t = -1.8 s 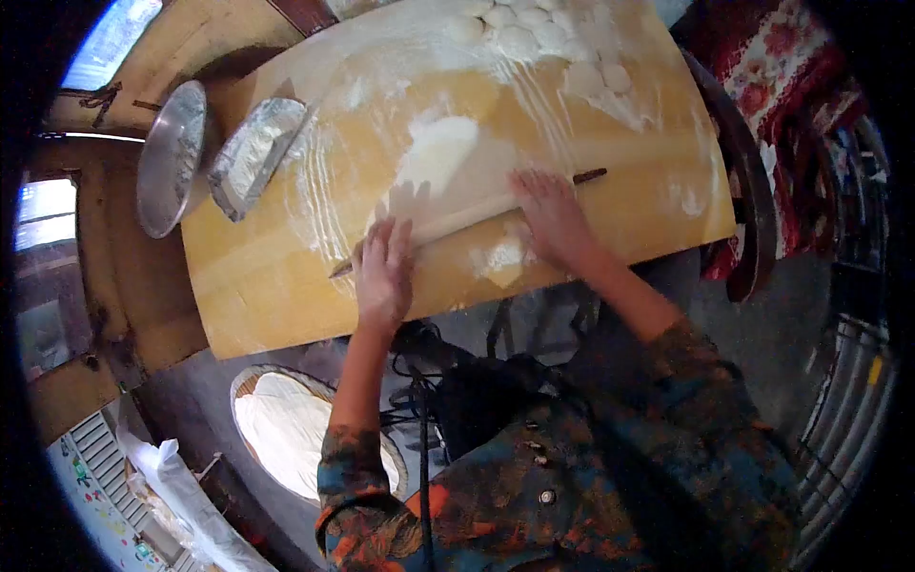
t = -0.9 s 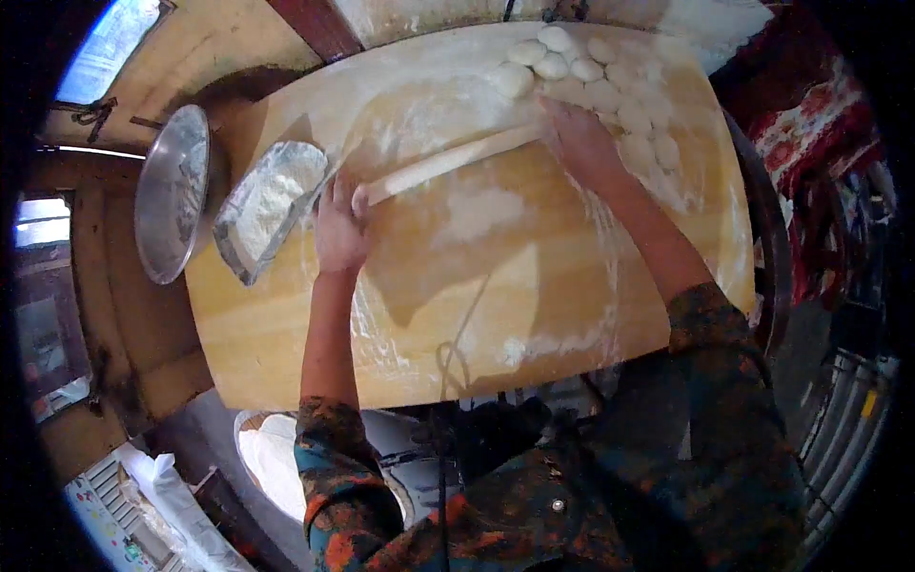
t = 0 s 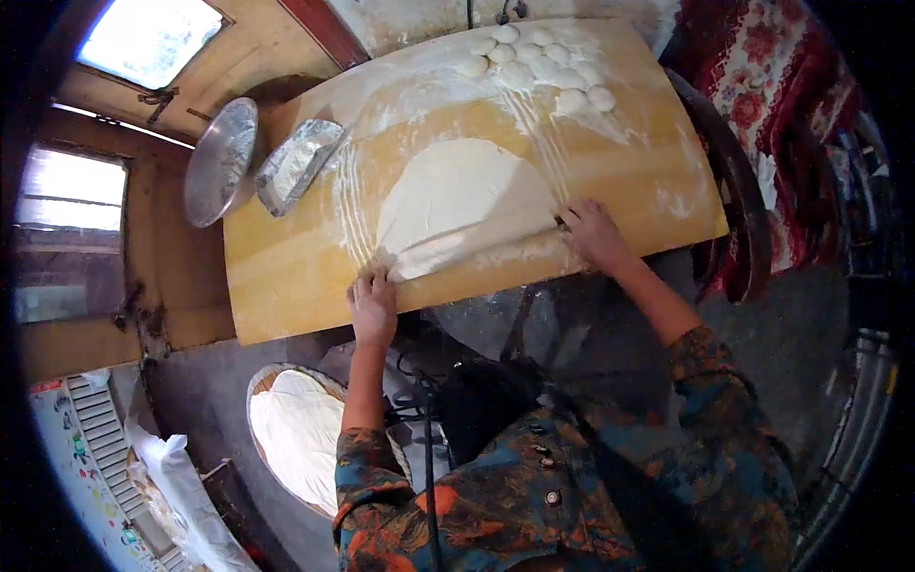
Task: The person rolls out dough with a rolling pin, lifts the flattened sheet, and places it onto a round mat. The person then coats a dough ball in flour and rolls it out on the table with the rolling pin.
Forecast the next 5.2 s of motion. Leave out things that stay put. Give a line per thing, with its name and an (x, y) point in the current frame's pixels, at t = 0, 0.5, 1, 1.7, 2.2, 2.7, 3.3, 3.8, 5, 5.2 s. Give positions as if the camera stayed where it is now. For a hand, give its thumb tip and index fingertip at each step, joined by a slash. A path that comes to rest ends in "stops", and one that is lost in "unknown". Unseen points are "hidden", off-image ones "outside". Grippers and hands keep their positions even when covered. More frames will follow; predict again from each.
long thin wooden rolling pin: (472, 243) (481, 262) (480, 268) (435, 145) (434, 119) (438, 138) (482, 246) (489, 199) (485, 214) (476, 204)
large flattened dough sheet: (465, 207) (467, 217) (461, 217) (434, 145) (431, 119) (437, 132) (460, 186) (464, 192) (463, 187) (465, 166)
left hand: (390, 288)/(381, 267) (400, 301)/(401, 288) (403, 308)/(402, 293) (346, 172)/(337, 157) (350, 158)/(344, 143) (351, 175)/(346, 164) (393, 276)/(392, 264) (417, 264)/(408, 237) (414, 239)/(422, 243) (392, 198)/(395, 190)
right hand: (564, 236)/(560, 211) (570, 241)/(564, 231) (525, 289)/(515, 256) (521, 111)/(517, 91) (517, 101)/(517, 85) (532, 129)/(522, 106) (573, 235)/(569, 218) (582, 238)/(582, 228) (504, 246)/(506, 236) (552, 177)/(558, 164)

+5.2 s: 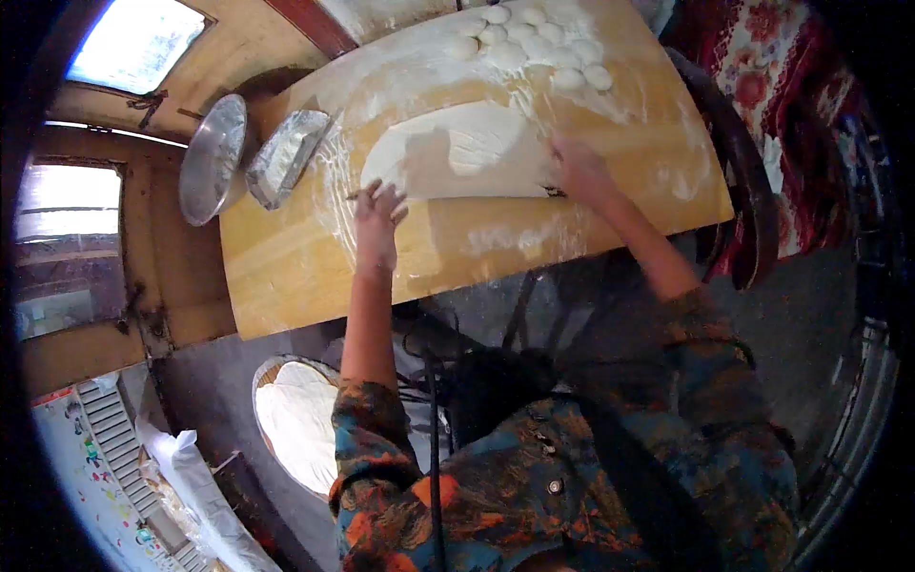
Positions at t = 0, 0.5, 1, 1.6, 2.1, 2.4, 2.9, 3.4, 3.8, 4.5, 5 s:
long thin wooden rolling pin: (469, 192) (457, 188) (479, 78) (498, 80) (467, 83) (439, 93) (217, 367) (288, 435) (346, 469) (369, 489) (372, 495)
large flattened dough sheet: (457, 152) (446, 158) (452, 118) (470, 54) (453, 69) (438, 93) (210, 329) (285, 418) (343, 455) (356, 468) (360, 472)
left hand: (380, 189)/(384, 180) (406, 255)/(410, 249) (396, 274)/(401, 268) (400, 285)/(407, 278) (405, 284)/(412, 276) (441, 276)/(443, 260) (317, 399)/(310, 380) (340, 447)/(344, 445) (387, 469)/(391, 467) (411, 485)/(418, 489) (408, 489)/(420, 490)
right hand: (547, 162)/(554, 148) (554, 193)/(554, 182) (553, 134)/(563, 140) (551, 125)/(554, 147) (542, 141)/(541, 143) (526, 164)/(543, 157) (339, 407)/(270, 386) (348, 367)/(313, 348) (349, 357)/(316, 342) (341, 379)/(314, 359) (347, 379)/(323, 362)

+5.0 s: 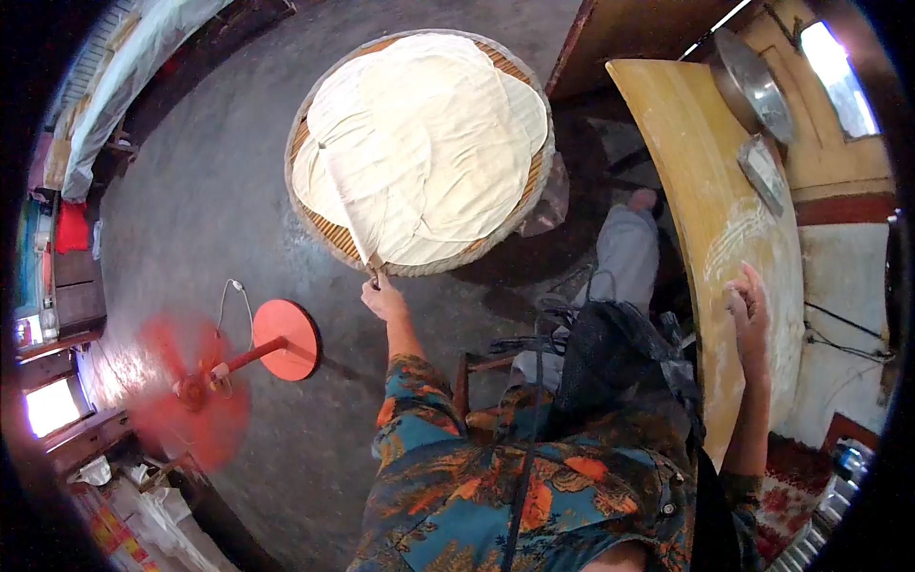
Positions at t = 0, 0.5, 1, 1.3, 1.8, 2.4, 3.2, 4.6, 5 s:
long thin wooden rolling pin: (349, 214) (337, 215) (326, 219) (322, 228) (311, 193) (432, 103) (701, 120) (698, 125) (702, 132)
large flattened dough sheet: (376, 189) (370, 191) (365, 197) (363, 194) (683, 180) stops
left hand: (377, 269)/(377, 285) (369, 278)/(366, 288) (359, 277)/(357, 284) (347, 275)/(352, 280) (355, 251)/(370, 267) (454, 208)/(452, 188) (661, 130)/(653, 114) (679, 167)/(663, 152) (686, 174)/(668, 161)
right hand: (734, 294)/(741, 267) (742, 310)/(750, 282) (741, 316)/(749, 289) (741, 321)/(747, 296) (746, 333)/(752, 311) (802, 331)/(797, 320) (804, 468)/(802, 454) (735, 419)/(738, 430) (752, 358)/(763, 357)

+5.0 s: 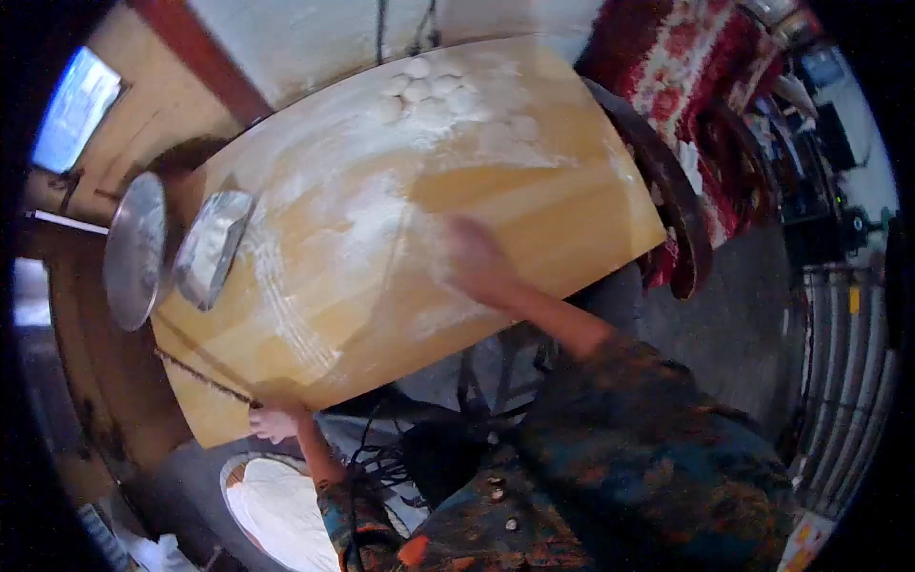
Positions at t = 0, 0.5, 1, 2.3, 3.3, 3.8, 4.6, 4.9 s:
small round dough ball: (430, 113) (430, 113) (438, 114) (360, 211) (360, 205) (371, 232) (367, 207) (368, 230)
right hand: (440, 279)/(443, 228) (369, 260)/(376, 215) (425, 153)/(424, 125) (342, 235)/(330, 202) (338, 222)/(330, 188) (297, 305)/(288, 277) (369, 227)/(359, 207) (373, 234)/(373, 222)

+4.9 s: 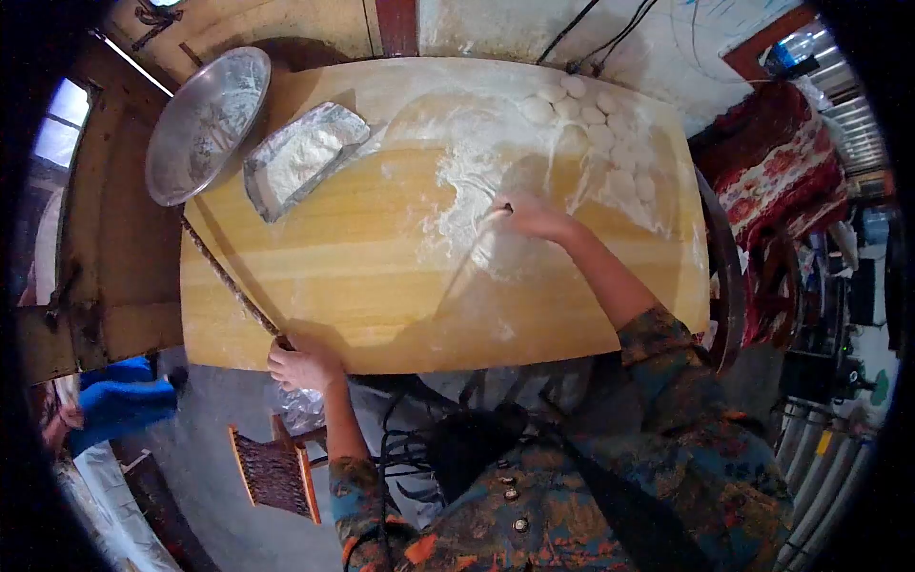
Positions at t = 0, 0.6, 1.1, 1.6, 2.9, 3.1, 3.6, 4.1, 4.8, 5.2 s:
long thin wooden rolling pin: (234, 289) (238, 290) (294, 324) (530, 256) (539, 264) (535, 224) (536, 240) (532, 269) (559, 264) (542, 236)
small round dough ball: (495, 217) (518, 245) (512, 251) (499, 252) stops
left hand: (291, 331)/(278, 342) (289, 335)/(279, 347) (343, 401)/(333, 396) (436, 292)/(442, 275) (455, 245)/(443, 220) (462, 186)/(448, 156) (476, 223)/(461, 189) (299, 180)/(291, 169) (483, 253)/(493, 222) (460, 209)/(448, 175)
right hand: (493, 222)/(493, 210) (525, 244)/(525, 217) (530, 280)/(538, 241) (587, 262)/(588, 231) (570, 265)/(579, 238) (567, 203)/(584, 172) (561, 241)/(567, 205) (594, 283)/(590, 269) (587, 286)/(588, 272) (569, 223)/(579, 199)

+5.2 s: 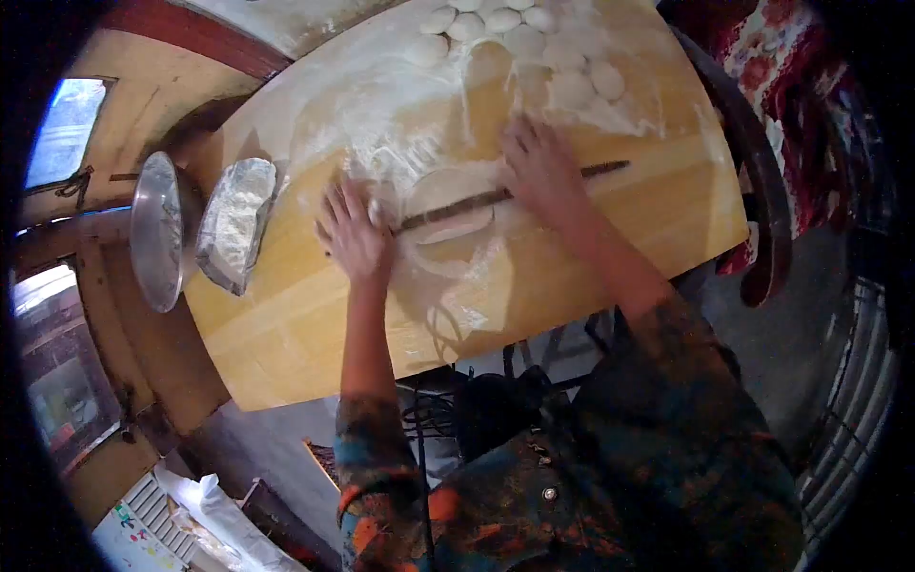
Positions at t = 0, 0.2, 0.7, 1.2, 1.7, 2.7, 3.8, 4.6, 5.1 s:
long thin wooden rolling pin: (479, 200) (480, 214) (485, 239) (480, 213) (482, 245) (492, 274) (485, 185) (532, 184) (531, 180)
small round dough ball: (452, 217) (454, 203) (442, 225) (442, 225) (442, 225) (442, 225) (442, 225) (507, 247) (498, 249)
left hand: (378, 208)/(348, 182) (431, 187)/(423, 171) (374, 236)/(351, 211) (382, 215)/(352, 192) (379, 248)/(361, 234) (396, 277)/(384, 267) (345, 221)/(331, 198) (467, 235)/(436, 200) (463, 245)/(436, 236)
right hand: (508, 171)/(510, 137) (517, 209)/(514, 180) (514, 227)/(516, 191) (504, 195)/(507, 151) (510, 232)/(512, 197) (522, 278)/(517, 239) (512, 182)/(501, 167) (588, 249)/(597, 238) (583, 250)/(588, 238)

